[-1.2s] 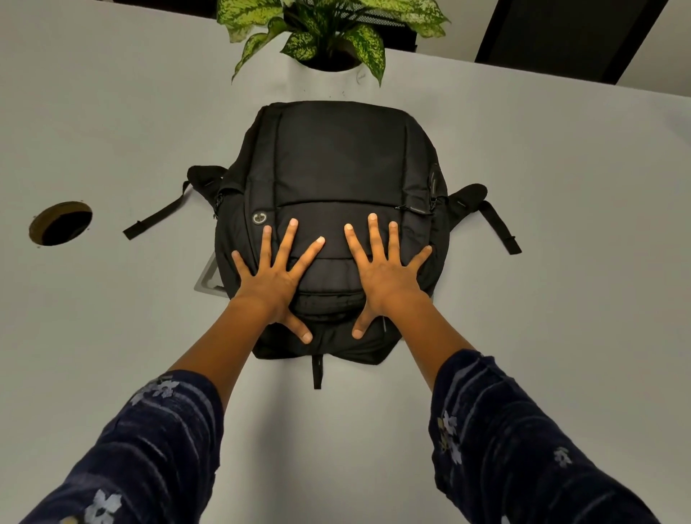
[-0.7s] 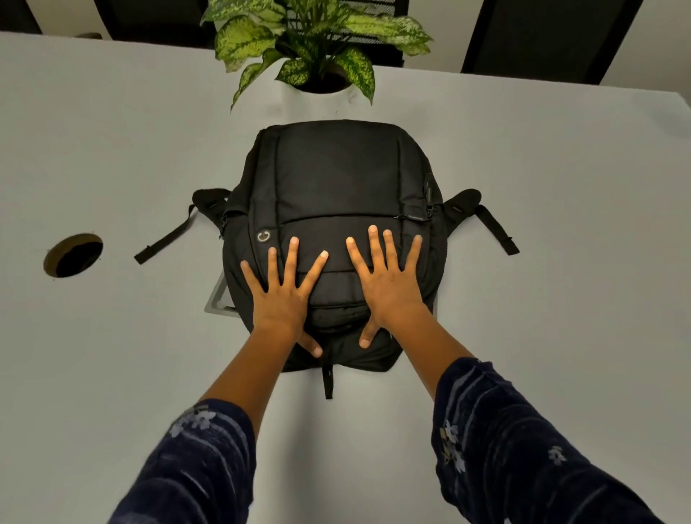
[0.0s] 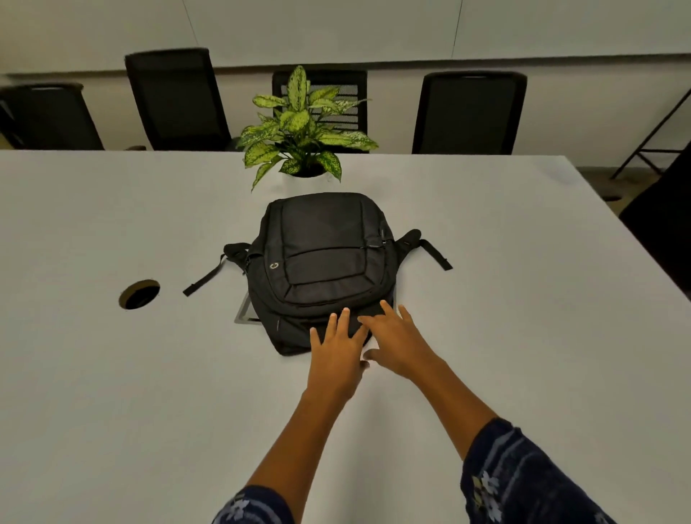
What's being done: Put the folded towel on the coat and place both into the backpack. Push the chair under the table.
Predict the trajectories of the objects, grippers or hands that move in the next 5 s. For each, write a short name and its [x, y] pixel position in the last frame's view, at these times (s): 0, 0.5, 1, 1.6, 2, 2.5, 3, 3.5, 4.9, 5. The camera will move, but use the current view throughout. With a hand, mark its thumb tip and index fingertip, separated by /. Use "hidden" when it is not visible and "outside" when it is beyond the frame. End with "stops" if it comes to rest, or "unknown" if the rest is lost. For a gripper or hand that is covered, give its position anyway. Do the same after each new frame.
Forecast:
left hand: [367, 355]/[365, 313] [448, 437]/[446, 422] outside unknown
right hand: [359, 348]/[358, 313] [444, 424]/[438, 410] outside unknown

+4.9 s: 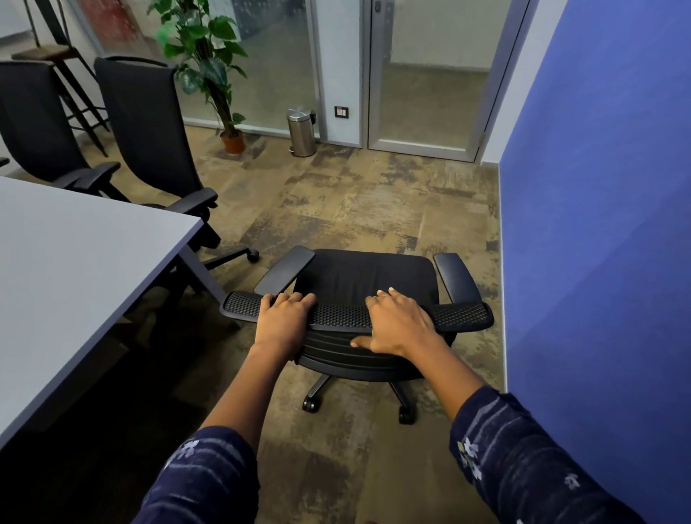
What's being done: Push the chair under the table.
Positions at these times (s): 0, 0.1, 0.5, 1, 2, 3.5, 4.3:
black mesh office chair: [356, 324] [353, 331] [332, 360] [270, 409] [131, 498] [62, 419] [18, 415]
left hand: [305, 312]/[315, 295] [299, 321]/[310, 303] [268, 364]/[282, 343] [178, 440]/[197, 407] outside/[4, 510] [37, 433]/outside outside
right hand: [348, 338]/[369, 299] [343, 349]/[365, 309] [323, 394]/[345, 348] [248, 463]/[271, 402] outside/[108, 464] [37, 409]/outside [5, 396]/outside

